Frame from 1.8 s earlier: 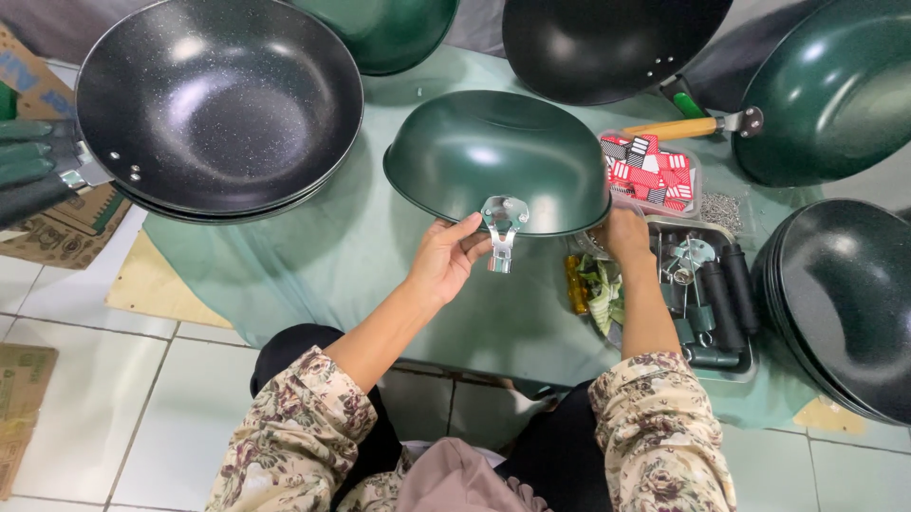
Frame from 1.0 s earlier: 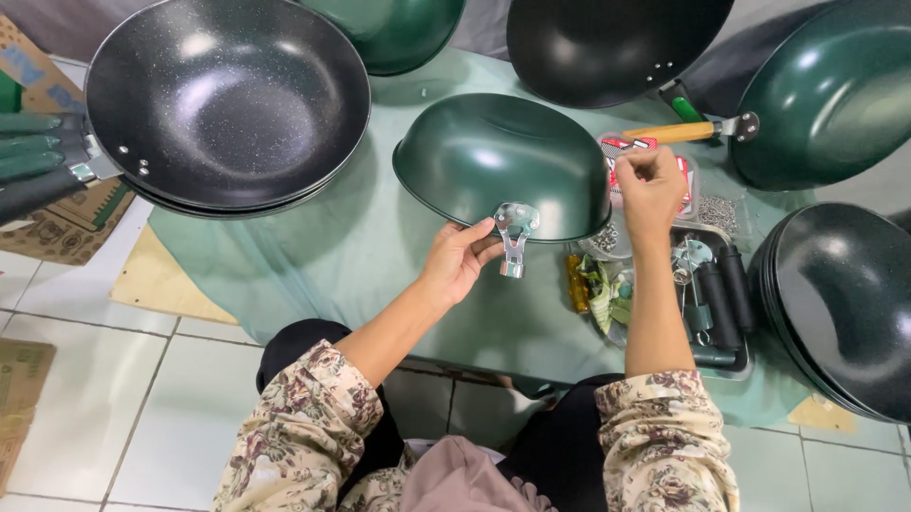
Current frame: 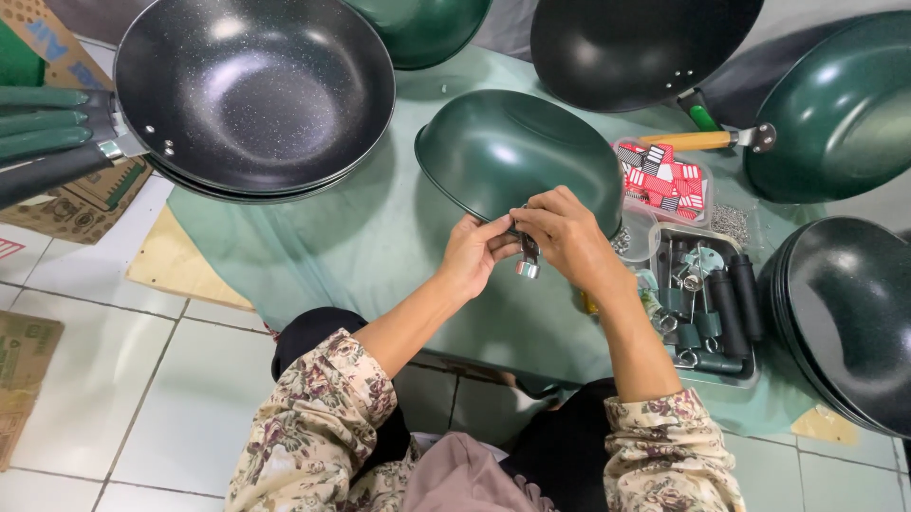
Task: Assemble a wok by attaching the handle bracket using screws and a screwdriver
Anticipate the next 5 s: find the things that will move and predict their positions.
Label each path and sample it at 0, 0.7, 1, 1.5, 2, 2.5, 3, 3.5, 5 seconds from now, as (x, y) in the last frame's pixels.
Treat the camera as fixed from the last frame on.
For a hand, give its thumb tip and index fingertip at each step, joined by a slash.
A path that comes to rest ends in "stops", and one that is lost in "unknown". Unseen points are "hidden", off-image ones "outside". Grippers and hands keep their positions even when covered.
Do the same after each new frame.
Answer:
right hand: (517, 215)/(516, 214) (514, 218)/(523, 215) (516, 221)/(526, 217) (516, 221)/(524, 216) (517, 222)/(529, 220) (514, 223)/(525, 219) (508, 224)/(523, 208) (555, 215)/(528, 217) (587, 229)/(556, 205)

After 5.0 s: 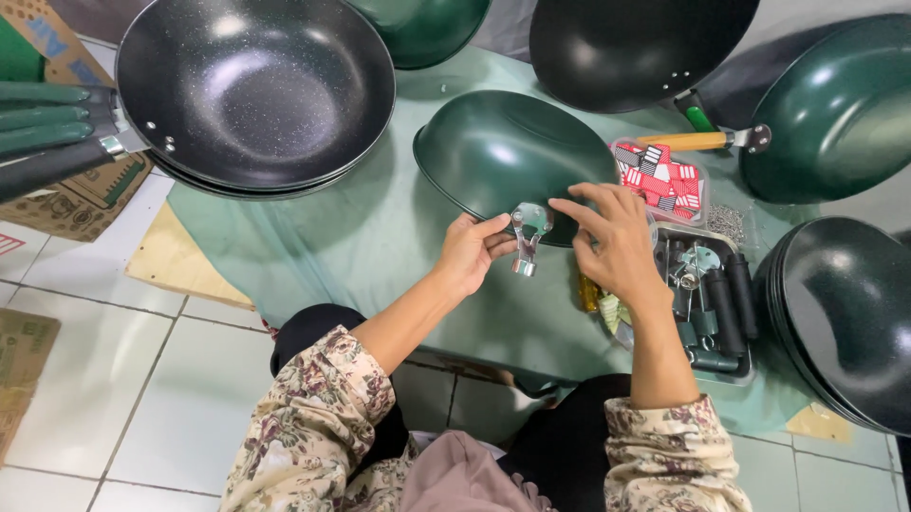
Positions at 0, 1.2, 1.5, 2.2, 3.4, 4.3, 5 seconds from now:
green wok with black interior: (515, 162) (532, 170) (558, 156) (523, 167) stops
metal handle bracket: (528, 235) (549, 228) (540, 191) (407, 134) stops
yellow-handled screwdriver: (587, 287) (587, 287) (587, 287) (587, 287) (587, 287) (615, 269) (747, 301)
left hand: (507, 216)/(501, 211) (462, 185)/(478, 143) (443, 171)/(471, 131) (443, 212)/(429, 195) (445, 183)/(433, 193) (567, 263)/(576, 268) (487, 196)/(500, 185)
right hand: (584, 226)/(553, 203) (621, 227)/(621, 173) (648, 193)/(673, 166) (565, 255)/(574, 244) (612, 249)/(601, 244) (583, 268)/(590, 257) (720, 279)/(716, 268)

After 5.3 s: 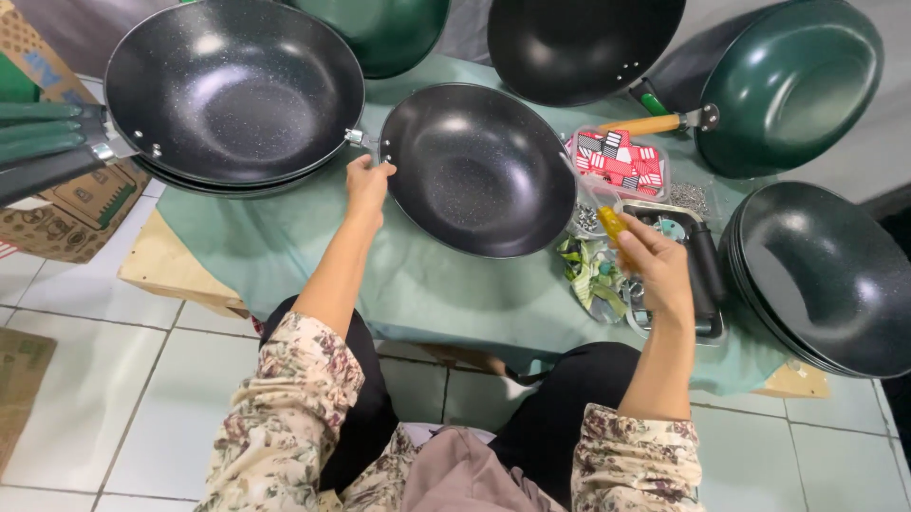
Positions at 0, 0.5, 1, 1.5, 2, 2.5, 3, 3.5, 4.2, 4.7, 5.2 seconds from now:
green wok with black interior: (478, 171) (487, 168) (487, 168) (505, 182) (513, 176) (518, 170) (518, 160) stops
metal handle bracket: (363, 141) (369, 135) (371, 129) (393, 124) (398, 131) (392, 136) stops
yellow-handled screwdriver: (609, 220) (501, 215) (494, 190) (478, 170) (473, 159) (484, 164) (501, 163) (490, 165) (474, 157) (486, 142) (487, 134)
left hand: (391, 167)/(367, 159) (405, 162)/(386, 152) (407, 163)/(397, 136) (412, 169)/(422, 121) (415, 176)/(426, 120) (413, 174)/(427, 121) (418, 155)/(421, 118) (419, 161)/(426, 117) (415, 164)/(425, 117) (416, 157)/(424, 120) (423, 149)/(422, 117)
right hand: (622, 233)/(624, 217) (542, 231)/(542, 212) (536, 219)/(539, 198) (525, 208)/(526, 188) (524, 204)/(524, 183) (534, 206)/(533, 184) (544, 207)/(545, 184) (536, 208)/(536, 185) (531, 208)/(532, 171) (542, 181)/(545, 161) (557, 186)/(571, 146)

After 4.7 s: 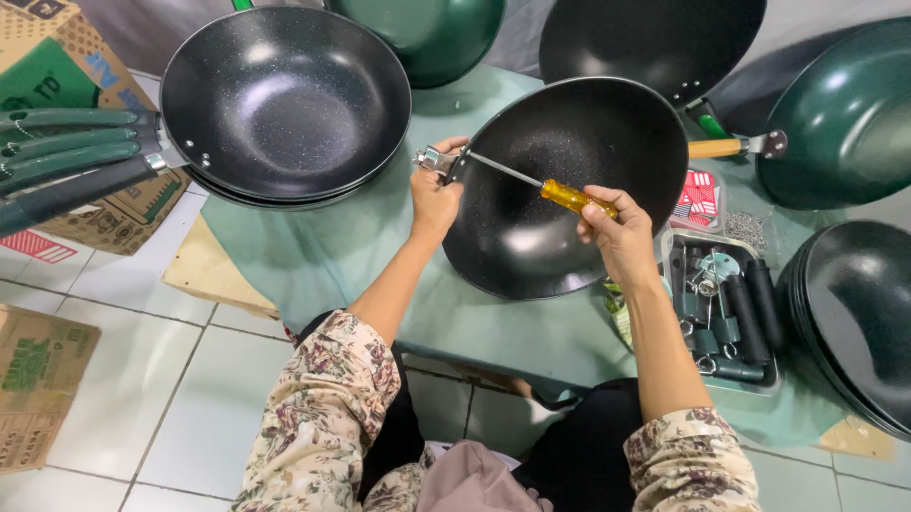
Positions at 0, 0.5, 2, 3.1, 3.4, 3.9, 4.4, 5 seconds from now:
right hand: (587, 208)/(590, 187) (602, 215)/(619, 173) (619, 204)/(621, 177) (612, 198)/(608, 180) (609, 199)/(605, 179) (619, 197)/(611, 178) (620, 200)/(609, 186) (627, 198)/(622, 177)

